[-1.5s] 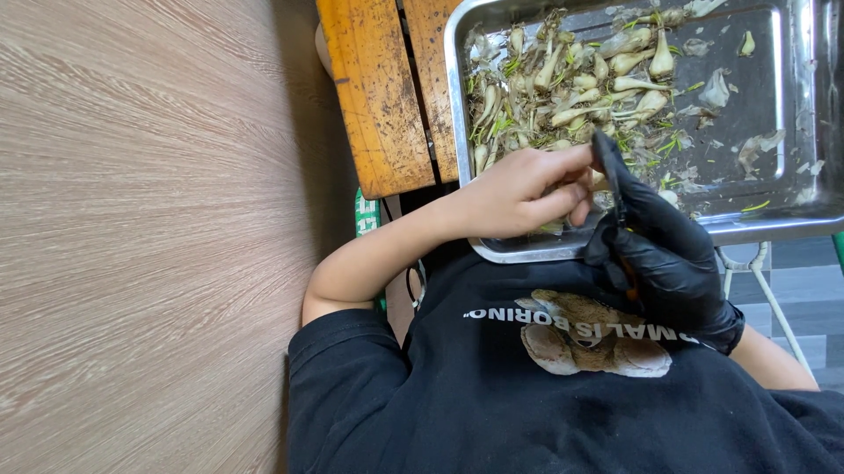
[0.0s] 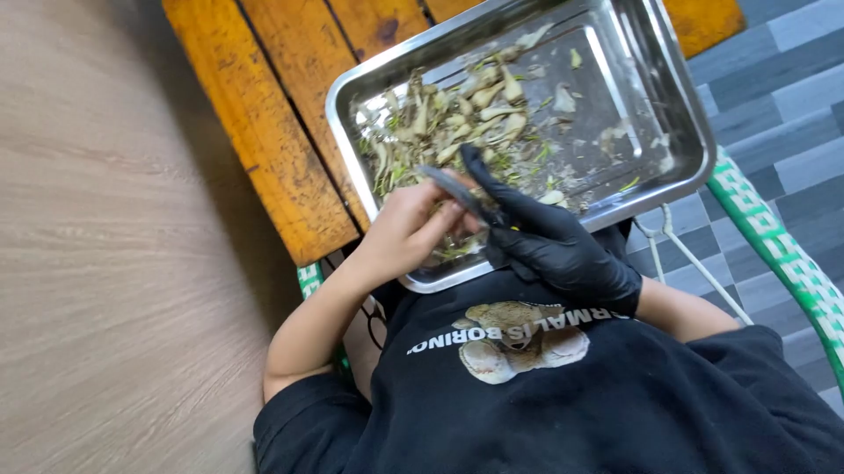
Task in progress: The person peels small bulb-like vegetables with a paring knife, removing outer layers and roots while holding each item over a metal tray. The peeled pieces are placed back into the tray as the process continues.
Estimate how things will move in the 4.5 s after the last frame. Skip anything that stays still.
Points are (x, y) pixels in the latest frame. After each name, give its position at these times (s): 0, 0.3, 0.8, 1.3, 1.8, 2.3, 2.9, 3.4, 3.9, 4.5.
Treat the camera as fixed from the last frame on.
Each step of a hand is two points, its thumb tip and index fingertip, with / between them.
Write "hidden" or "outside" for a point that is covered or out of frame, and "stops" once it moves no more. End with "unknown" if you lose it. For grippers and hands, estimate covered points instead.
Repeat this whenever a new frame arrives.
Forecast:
yellow-handled paring knife: (491, 217) (492, 214) (560, 93) (487, 195) (488, 214) (486, 233) (490, 244) (484, 238) (469, 237) (470, 241)
small pale bulb: (462, 200) (470, 216) (542, 34) hidden hidden hidden hidden hidden hidden hidden
left hand: (462, 207)/(480, 205) (473, 211)/(469, 218) (417, 188)/(429, 165) (440, 198)/(447, 179) (441, 201)/(452, 204) (452, 225)/(455, 234) (447, 233)/(453, 225) (448, 228)/(448, 227) (443, 220)/(439, 225) (443, 228)/(449, 239)
right hand: (505, 227)/(492, 176) (502, 228)/(490, 183) (566, 84)/(539, 70) (473, 201)/(460, 138) (472, 224)/(452, 161) (480, 227)/(457, 165) (484, 219)/(462, 155) (480, 226)/(456, 163) (484, 251)/(452, 189) (475, 261)/(444, 201)

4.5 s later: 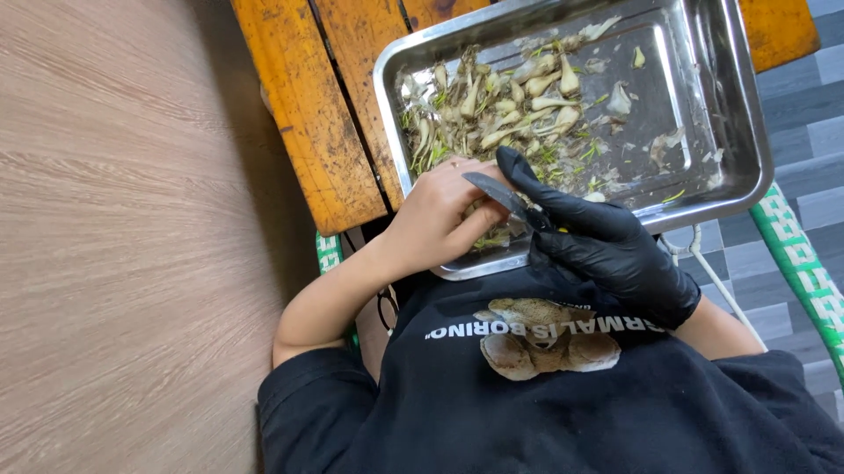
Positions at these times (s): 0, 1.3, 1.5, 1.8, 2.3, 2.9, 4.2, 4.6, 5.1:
yellow-handled paring knife: (534, 219) (539, 247) (532, 241) (537, 231) (547, 217) (542, 219) (548, 215) (533, 215) (532, 215)
small pale bulb with green sprout: hidden hidden hidden (518, 225) (511, 193) (519, 201) (520, 177) (512, 179) (508, 178)
left hand: (504, 202)/(507, 215) (503, 228)/(498, 251) (511, 227)/(489, 257) (519, 221)/(521, 238) (508, 193)/(514, 188) (511, 188)/(499, 199) (519, 185)/(520, 169) (504, 183)/(505, 175) (504, 182)/(507, 169)
right hand: (537, 239)/(512, 174) (546, 265)/(528, 210) (540, 260)/(522, 210) (542, 246)/(519, 212) (543, 232)/(524, 152) (537, 236)/(522, 165) (545, 219)/(537, 140) (530, 237)/(521, 147) (525, 234)/(517, 151)

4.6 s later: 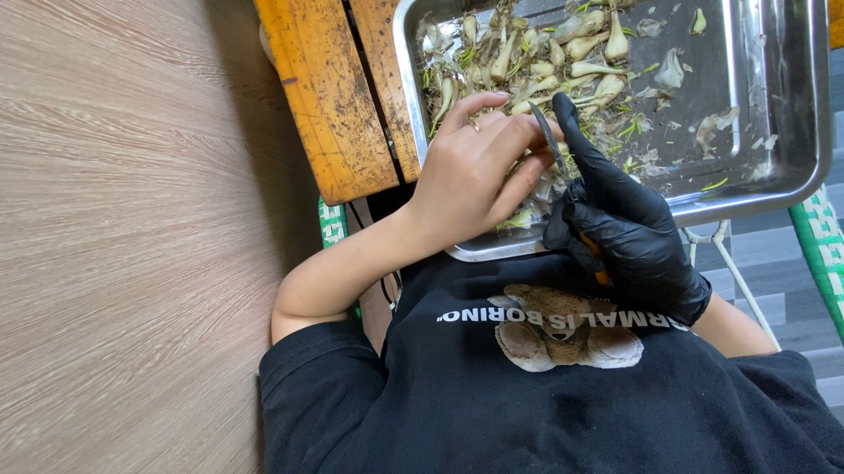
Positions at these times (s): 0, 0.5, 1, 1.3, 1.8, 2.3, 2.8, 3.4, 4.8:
left hand: (541, 151)/(544, 141) (542, 149)/(547, 134) (542, 146)/(549, 135) (536, 149)/(553, 145) (545, 152)/(542, 140) (553, 166)/(550, 154) (545, 157)/(552, 146) (547, 163)/(556, 158) (546, 160)/(549, 128)
right hand: (565, 213)/(565, 108) (561, 210)/(560, 114) (572, 206)/(566, 107) (559, 210)/(561, 111) (578, 206)/(565, 112) (567, 205)/(563, 127) (566, 210)/(560, 121) (574, 204)/(565, 129) (594, 175)/(591, 105)

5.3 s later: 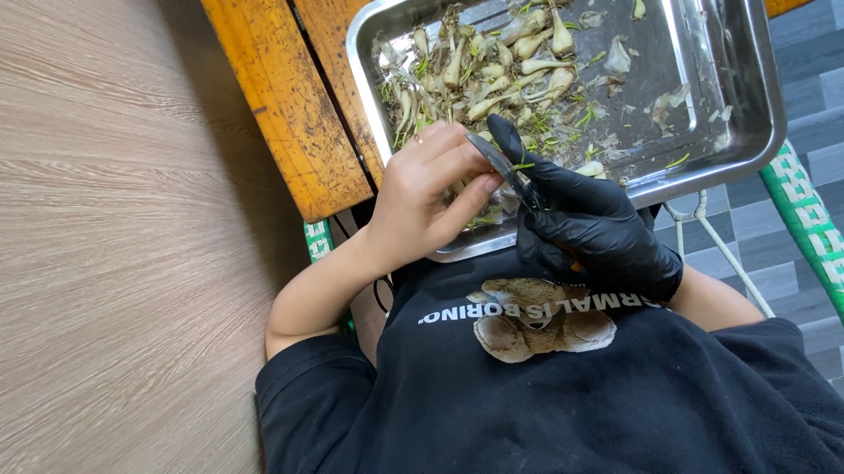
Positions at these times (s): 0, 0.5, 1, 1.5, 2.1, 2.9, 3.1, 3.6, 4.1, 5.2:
yellow-handled paring knife: (530, 199) (541, 191) (526, 190) (528, 187) (530, 187) (525, 191) (527, 179) (525, 186) (527, 185) (526, 213)
small pale bulb with green sprout: (496, 171) (488, 148) (480, 125) (503, 149) (509, 149) (508, 154) (499, 167) (502, 151) (505, 149) (503, 158)
left hand: (499, 177)/(501, 173) (518, 203)/(516, 199) (460, 133)/(484, 89) (489, 166)/(502, 139) (494, 170)/(505, 146) (494, 170)/(508, 154) (498, 176)/(504, 168) (494, 168)/(498, 157) (489, 163)/(500, 157) (487, 174)/(514, 145)
right hand: (549, 176)/(543, 120) (545, 173)/(540, 122) (518, 207)/(513, 115) (520, 209)/(515, 129) (524, 208)/(517, 121) (519, 214)/(515, 111) (531, 202)/(516, 135) (523, 210)/(513, 126) (523, 207)/(514, 121) (512, 219)/(513, 138)

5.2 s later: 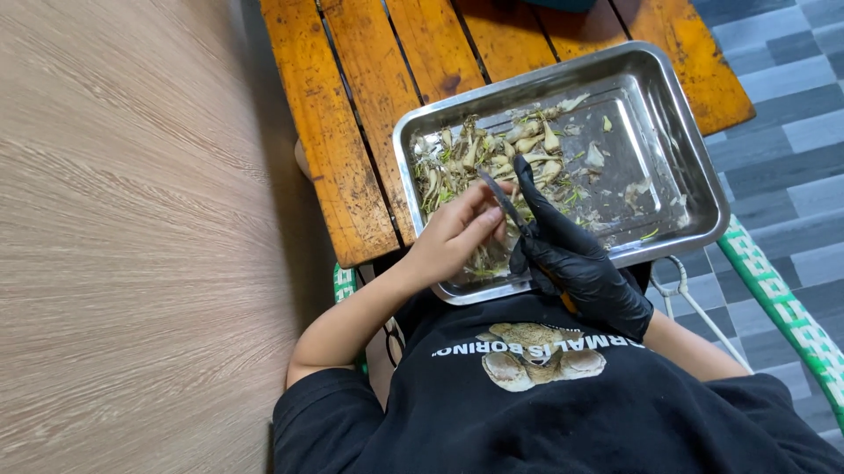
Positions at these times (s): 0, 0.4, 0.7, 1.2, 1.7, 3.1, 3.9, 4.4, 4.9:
left hand: (495, 210)/(516, 191) (491, 209)/(519, 193) (491, 206)/(517, 190) (499, 215)/(520, 196) (493, 215)/(517, 188) (495, 209)/(515, 178) (506, 221)/(512, 202) (511, 218)/(505, 199) (512, 216)/(509, 202)
right hand: (514, 236)/(515, 178) (514, 230)/(510, 183) (518, 231)/(514, 193) (512, 237)/(511, 195) (516, 247)/(518, 196) (522, 252)/(521, 194) (523, 247)/(516, 203) stops

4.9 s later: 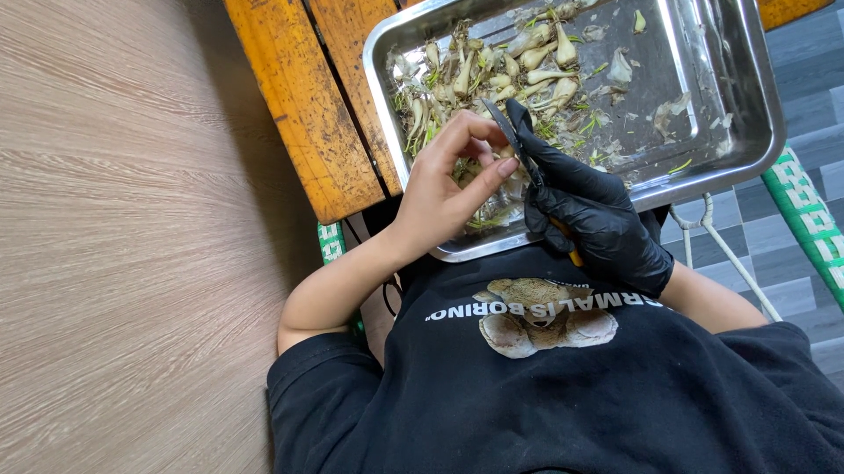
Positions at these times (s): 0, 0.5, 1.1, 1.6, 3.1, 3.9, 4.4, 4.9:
left hand: (512, 162)/(507, 144) (513, 162)/(510, 142) (499, 153)/(507, 137) (490, 141)/(510, 131) (504, 164)/(512, 150) (504, 161)/(512, 151) (508, 167)/(510, 152) (508, 168)/(512, 156)

